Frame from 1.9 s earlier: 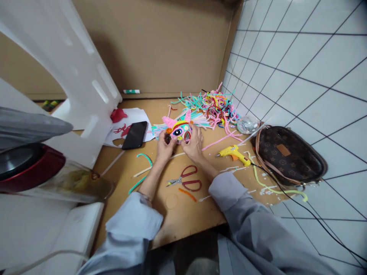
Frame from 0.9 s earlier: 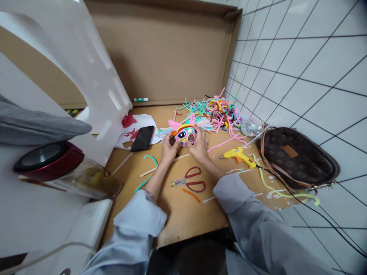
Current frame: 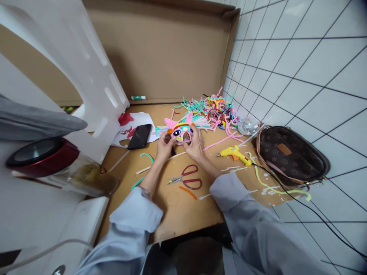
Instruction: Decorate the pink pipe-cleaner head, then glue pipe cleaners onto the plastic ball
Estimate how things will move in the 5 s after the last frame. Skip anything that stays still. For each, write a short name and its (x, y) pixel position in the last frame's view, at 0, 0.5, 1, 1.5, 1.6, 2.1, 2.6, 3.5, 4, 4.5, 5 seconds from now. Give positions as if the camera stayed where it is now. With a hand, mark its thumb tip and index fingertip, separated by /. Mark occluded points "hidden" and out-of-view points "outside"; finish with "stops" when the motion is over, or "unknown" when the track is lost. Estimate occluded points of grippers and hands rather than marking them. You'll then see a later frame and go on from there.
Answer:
short yellow pipe cleaner: (178, 139) (178, 139) (178, 139) (178, 139) (178, 138) (178, 138) (177, 139) (176, 139) (175, 147) (179, 149) (182, 150)
left hand: (177, 137)/(173, 132) (175, 137)/(172, 133) (176, 138)/(172, 132) (176, 137)/(172, 132) (176, 137)/(172, 132) (175, 137)/(172, 133) (163, 134)/(163, 136) (175, 137)/(170, 138) (169, 139)/(166, 137) (179, 147)/(176, 148) (182, 154)/(180, 156)
right hand: (184, 143)/(188, 127) (185, 143)/(189, 125) (183, 142)/(188, 127) (185, 143)/(189, 127) (185, 143)/(189, 127) (184, 143)/(189, 127) (185, 142)/(190, 127) (185, 142)/(190, 127) (193, 138)/(194, 125) (197, 141)/(194, 132) (195, 146)/(191, 140)

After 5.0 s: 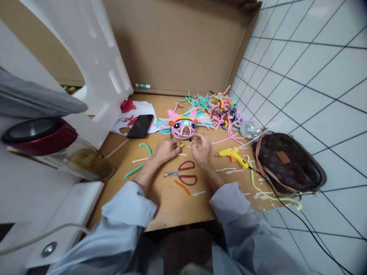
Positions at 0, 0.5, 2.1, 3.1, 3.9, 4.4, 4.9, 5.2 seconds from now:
short yellow pipe cleaner: (182, 145) (183, 140) (188, 144) (195, 151) stops
left hand: (180, 149)/(178, 150) (184, 144)/(184, 136) (183, 146)/(180, 154) (175, 136)/(172, 135) (178, 135)/(171, 129) (176, 133)/(169, 130) (181, 134)/(169, 129) (182, 134)/(170, 129)
right hand: (195, 143)/(192, 136) (185, 145)/(183, 148) (189, 140)/(189, 146) (195, 144)/(192, 142) (188, 135)/(195, 125) (187, 136)/(197, 128) (185, 138)/(196, 129) (184, 138)/(196, 129)

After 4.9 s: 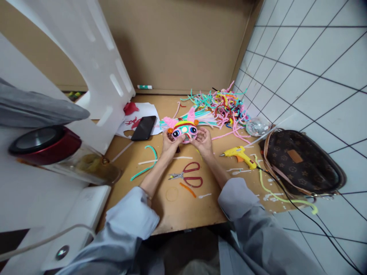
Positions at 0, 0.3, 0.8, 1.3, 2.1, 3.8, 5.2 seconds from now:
left hand: (184, 135)/(172, 130) (185, 135)/(172, 131) (185, 135)/(173, 131) (186, 136)/(174, 131) (187, 137)/(173, 132) (177, 132)/(173, 129) (183, 134)/(168, 125)
right hand: (188, 139)/(199, 129) (188, 139)/(199, 129) (189, 140)/(200, 129) (189, 140)/(201, 129) (188, 141)/(200, 129) (196, 139)/(201, 131) (187, 106)/(187, 110)

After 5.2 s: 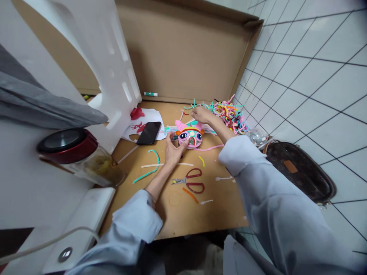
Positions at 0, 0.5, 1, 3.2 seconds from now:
left hand: (187, 141)/(173, 132) (193, 146)/(179, 132) (193, 146)/(179, 132) unknown
right hand: (192, 115)/(192, 119) (184, 125)/(184, 121) (189, 122)/(190, 120) unknown

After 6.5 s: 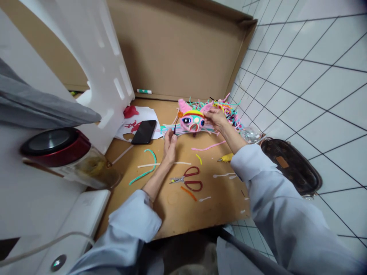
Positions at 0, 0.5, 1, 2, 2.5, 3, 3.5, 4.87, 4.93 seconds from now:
pink pipe-cleaner animal head: (193, 121) (198, 111) (200, 106) (185, 107) stops
clear plastic ball: (251, 134) (251, 134) (251, 134) (251, 134) (251, 134) (249, 134) (246, 134) (184, 144) (184, 145)
left hand: (174, 136)/(172, 129) (183, 140)/(179, 133) (183, 141)/(180, 135) (183, 141)/(180, 135) (184, 141)/(182, 135) (188, 147)/(188, 143) (190, 151)/(190, 145) (174, 143)/(173, 133) (174, 143)/(174, 133)

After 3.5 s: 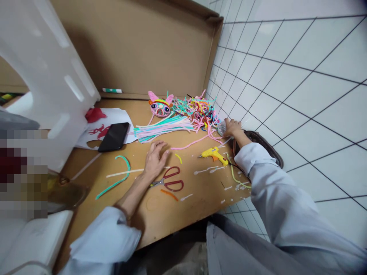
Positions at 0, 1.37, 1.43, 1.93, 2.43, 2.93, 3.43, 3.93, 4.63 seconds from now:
clear plastic ball: (224, 128) (158, 145) (159, 146) (157, 149) (158, 149) (158, 148) (162, 150) stops
left hand: (168, 151)/(168, 145) (148, 145)/(148, 135) (148, 145)/(148, 135) (148, 143)/(153, 139) unknown
right hand: (223, 137)/(225, 121) (155, 158)/(165, 131) (155, 158)/(165, 132) (152, 163)/(165, 135) (153, 163)/(165, 133) (154, 165)/(164, 133) (157, 163)/(169, 132) (156, 165)/(165, 135) (159, 164)/(167, 132)

